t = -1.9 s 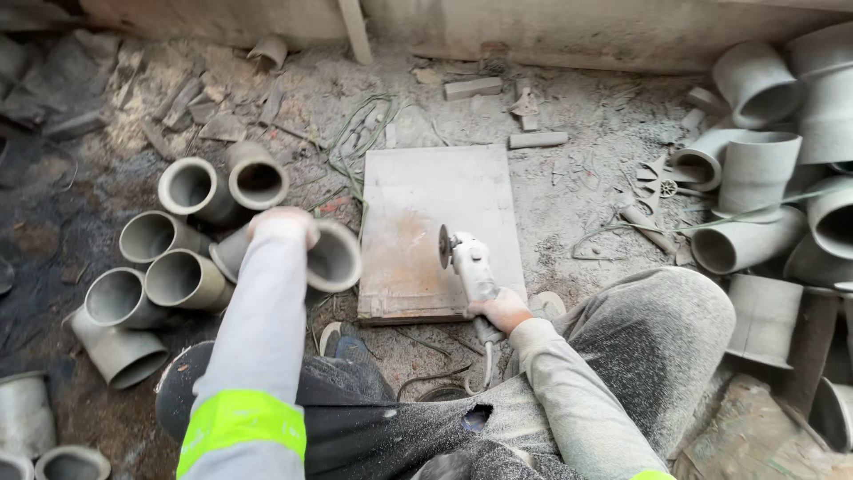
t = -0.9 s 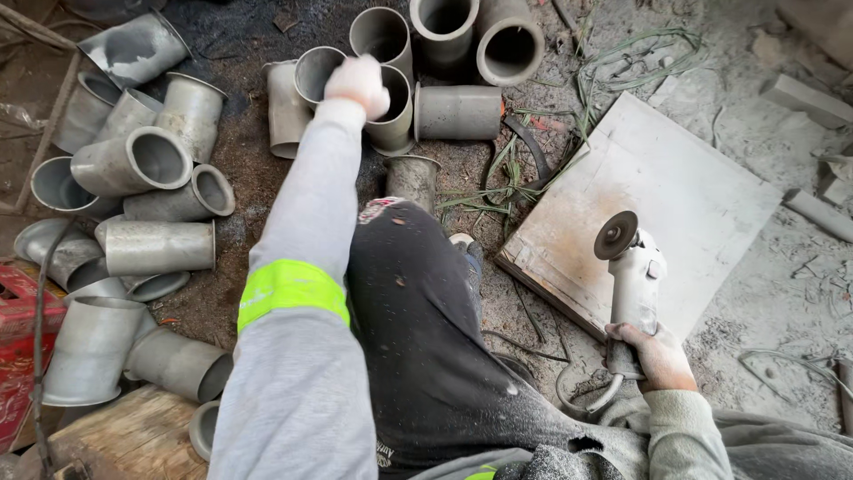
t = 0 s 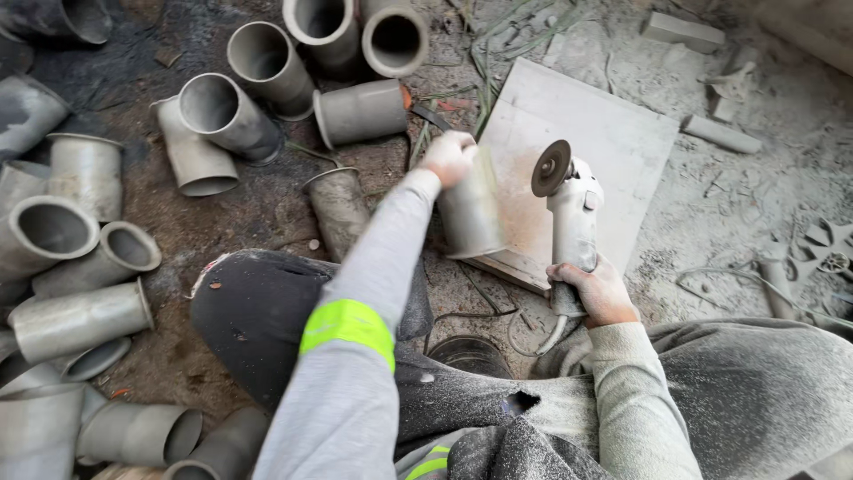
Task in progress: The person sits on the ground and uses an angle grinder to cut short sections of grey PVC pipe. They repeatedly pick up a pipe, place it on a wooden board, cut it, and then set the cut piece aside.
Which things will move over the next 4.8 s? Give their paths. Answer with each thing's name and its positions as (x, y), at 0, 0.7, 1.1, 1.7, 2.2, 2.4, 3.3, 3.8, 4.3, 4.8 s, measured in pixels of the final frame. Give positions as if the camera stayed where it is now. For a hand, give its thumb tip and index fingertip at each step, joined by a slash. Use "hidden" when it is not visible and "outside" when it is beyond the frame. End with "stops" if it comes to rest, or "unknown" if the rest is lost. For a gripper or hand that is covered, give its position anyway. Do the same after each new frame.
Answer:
white angle grinder: (573, 220) (570, 203) (585, 161) (584, 151) (584, 151) (586, 153) (585, 170) (584, 178) (584, 187) (582, 202)
grey flanged PVC pipe section: (469, 203) (511, 204) (523, 186) (530, 183) stops
left hand: (475, 140)/(475, 137) (491, 248)/(472, 209) (496, 225)/(484, 196) (503, 220)/(491, 193) (507, 218)/(493, 192) (507, 218)/(493, 191) (507, 215)/(494, 188) stops
right hand: (557, 270)/(561, 258) (553, 256)/(562, 239) (565, 216)/(575, 203) (566, 203)/(576, 190) (566, 202)/(579, 190) (566, 204)/(580, 192) (565, 219)/(575, 210) (563, 228)/(575, 216) (563, 241)/(577, 226) (563, 254)/(577, 239)

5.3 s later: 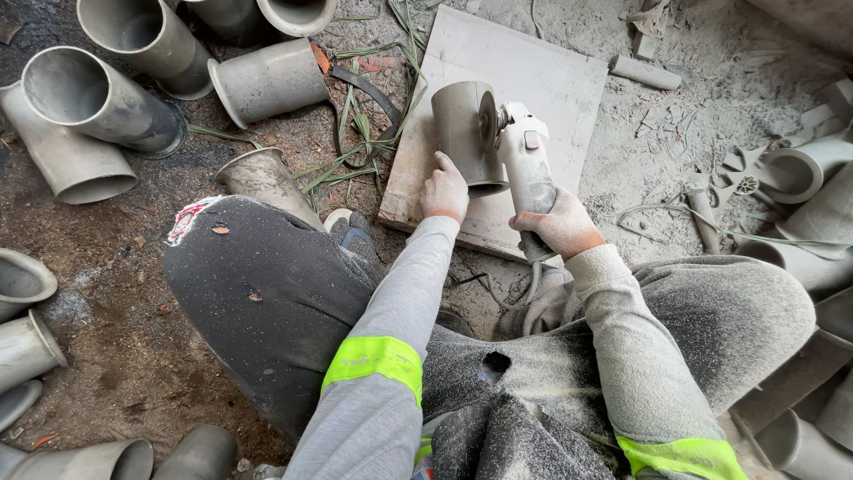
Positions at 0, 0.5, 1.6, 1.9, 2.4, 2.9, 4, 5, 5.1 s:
white angle grinder: (526, 165) (528, 177) (529, 193) (537, 192) (531, 199) (512, 145) (527, 156) (568, 146) (555, 141)
grey flanged PVC pipe section: (468, 137) (466, 135) (466, 131) (460, 133) (367, 158) hidden hidden hidden hidden
grey flanged PVC pipe section: (268, 81) (268, 81) (268, 81) (268, 81) (268, 81) (268, 81) (323, 36) (481, 148) (479, 148)
left hand: (450, 176)/(432, 151) (451, 175)/(432, 150) (448, 171)/(430, 149) (440, 170)/(424, 147) (354, 136)/(343, 127) outside (322, 29)/(309, 39) (465, 196)/(433, 150) (457, 194)/(432, 150)
right hand: (514, 222)/(529, 205) (516, 235)/(533, 214) (519, 257)/(535, 227) (530, 248)/(537, 224) (523, 237)/(529, 233) (532, 225)/(540, 219) (517, 199)/(523, 193) (546, 192)/(552, 184) (536, 186)/(542, 178)

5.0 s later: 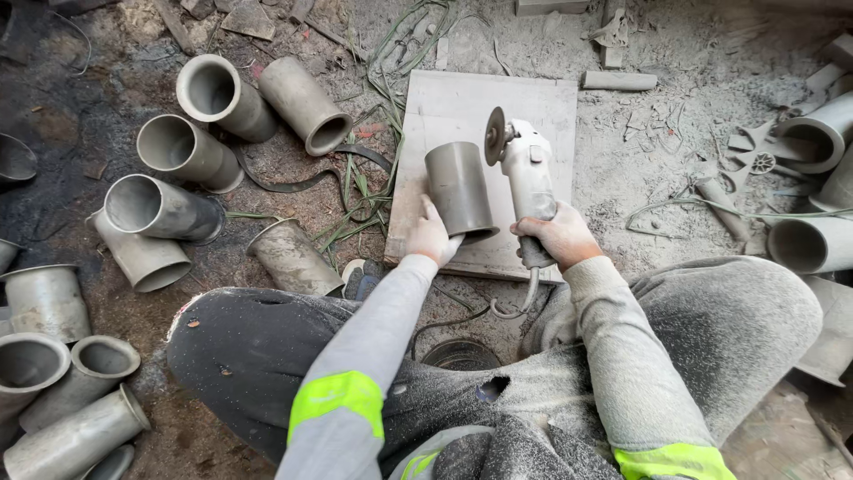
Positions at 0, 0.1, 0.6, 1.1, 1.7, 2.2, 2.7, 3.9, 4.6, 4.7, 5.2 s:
white angle grinder: (529, 180) (516, 178) (490, 147) (485, 149) (486, 157) (489, 169) (489, 175) (491, 195) (497, 210) (498, 212) (501, 222)
left hand: (457, 237)/(419, 200) (450, 235)/(420, 199) (444, 233)/(425, 205) (446, 233)/(425, 204) (445, 231)/(424, 204) (446, 231)/(424, 203) (446, 229)/(425, 203) stops
right hand: (516, 228)/(524, 216) (506, 223)/(514, 213) (484, 197)/(492, 185) (480, 195)/(489, 184) (482, 203)/(493, 191) (483, 216)/(496, 205) (482, 224)/(493, 212) (485, 245)/(499, 230) (491, 263)/(509, 239) (492, 266)/(509, 242) (494, 277)/(511, 250)

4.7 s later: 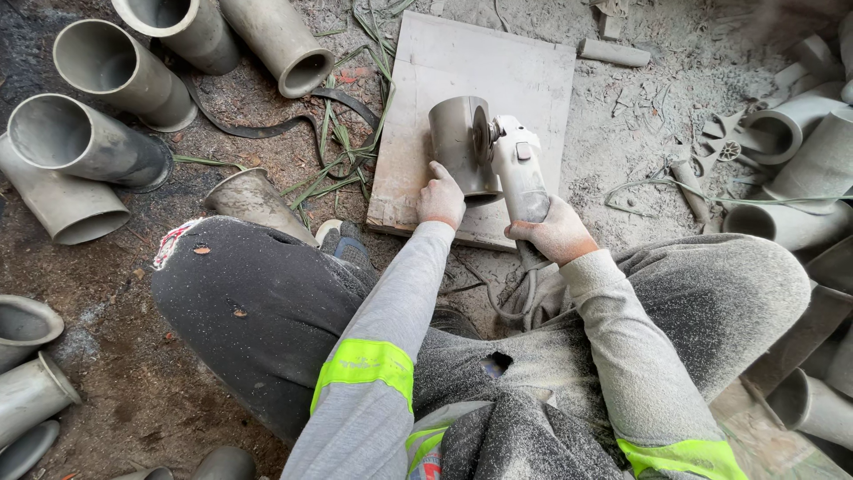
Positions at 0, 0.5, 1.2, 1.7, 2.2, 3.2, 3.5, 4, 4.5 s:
white angle grinder: (518, 177) (519, 188) (522, 203) (524, 207) (542, 196) (526, 181) (528, 182) (527, 171) (554, 149)
grey flanged PVC pipe section: (277, 40) (277, 40) (277, 40) (277, 40) (277, 40) (277, 40) (288, 17) outside (452, 137)
right hand: (510, 232)/(524, 210) (510, 243)/(524, 218) (513, 260)/(526, 233) (514, 263)/(531, 233) (534, 251)/(539, 229) (516, 222)/(524, 217) (518, 220)/(526, 208) (516, 214)/(527, 204) (535, 194)/(543, 181)

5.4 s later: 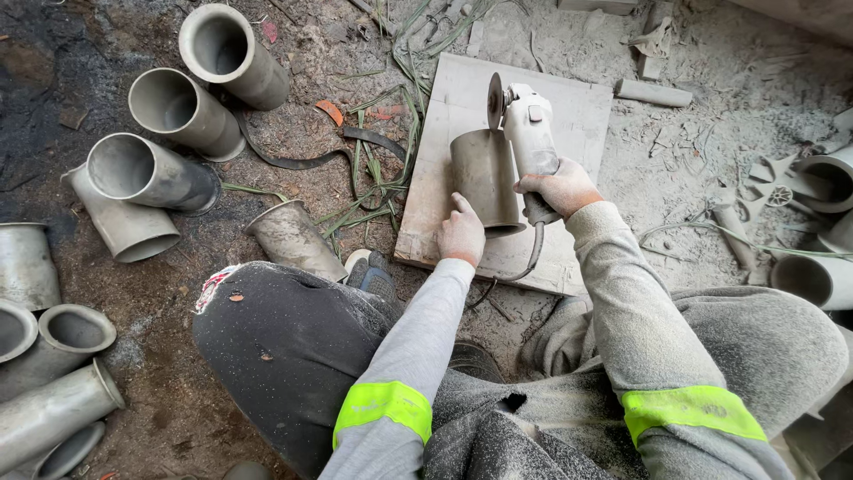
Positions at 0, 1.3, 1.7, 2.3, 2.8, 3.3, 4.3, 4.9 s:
white angle grinder: (530, 144) (533, 163) (534, 170) (535, 186) (537, 200) (539, 213) (540, 234) (541, 241)
right hand: (520, 187)/(527, 180) (523, 209)/(533, 197) (525, 217)/(533, 209) (525, 232)/(534, 220) (525, 249)/(538, 235) (526, 262)/(540, 247) (529, 290)/(546, 262) (530, 299)/(548, 268)

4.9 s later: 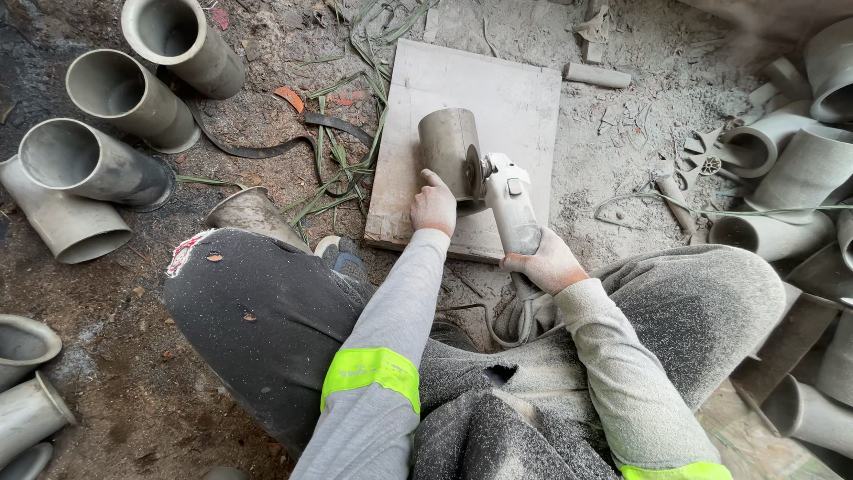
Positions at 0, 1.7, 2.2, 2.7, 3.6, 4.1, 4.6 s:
white angle grinder: (512, 209) (523, 192) (491, 181) (502, 170) (527, 164) (504, 112) (492, 98)
dirty grey flanged PVC pipe section: (253, 216) (253, 216) (253, 231) (310, 24) (425, 167) (452, 153) (451, 148)
right hand: (505, 264)/(520, 236) (517, 227)/(516, 229) (493, 219)/(498, 214) (496, 207)/(500, 202) (514, 204)/(517, 199) (493, 154)/(499, 150) (484, 140)/(491, 138)

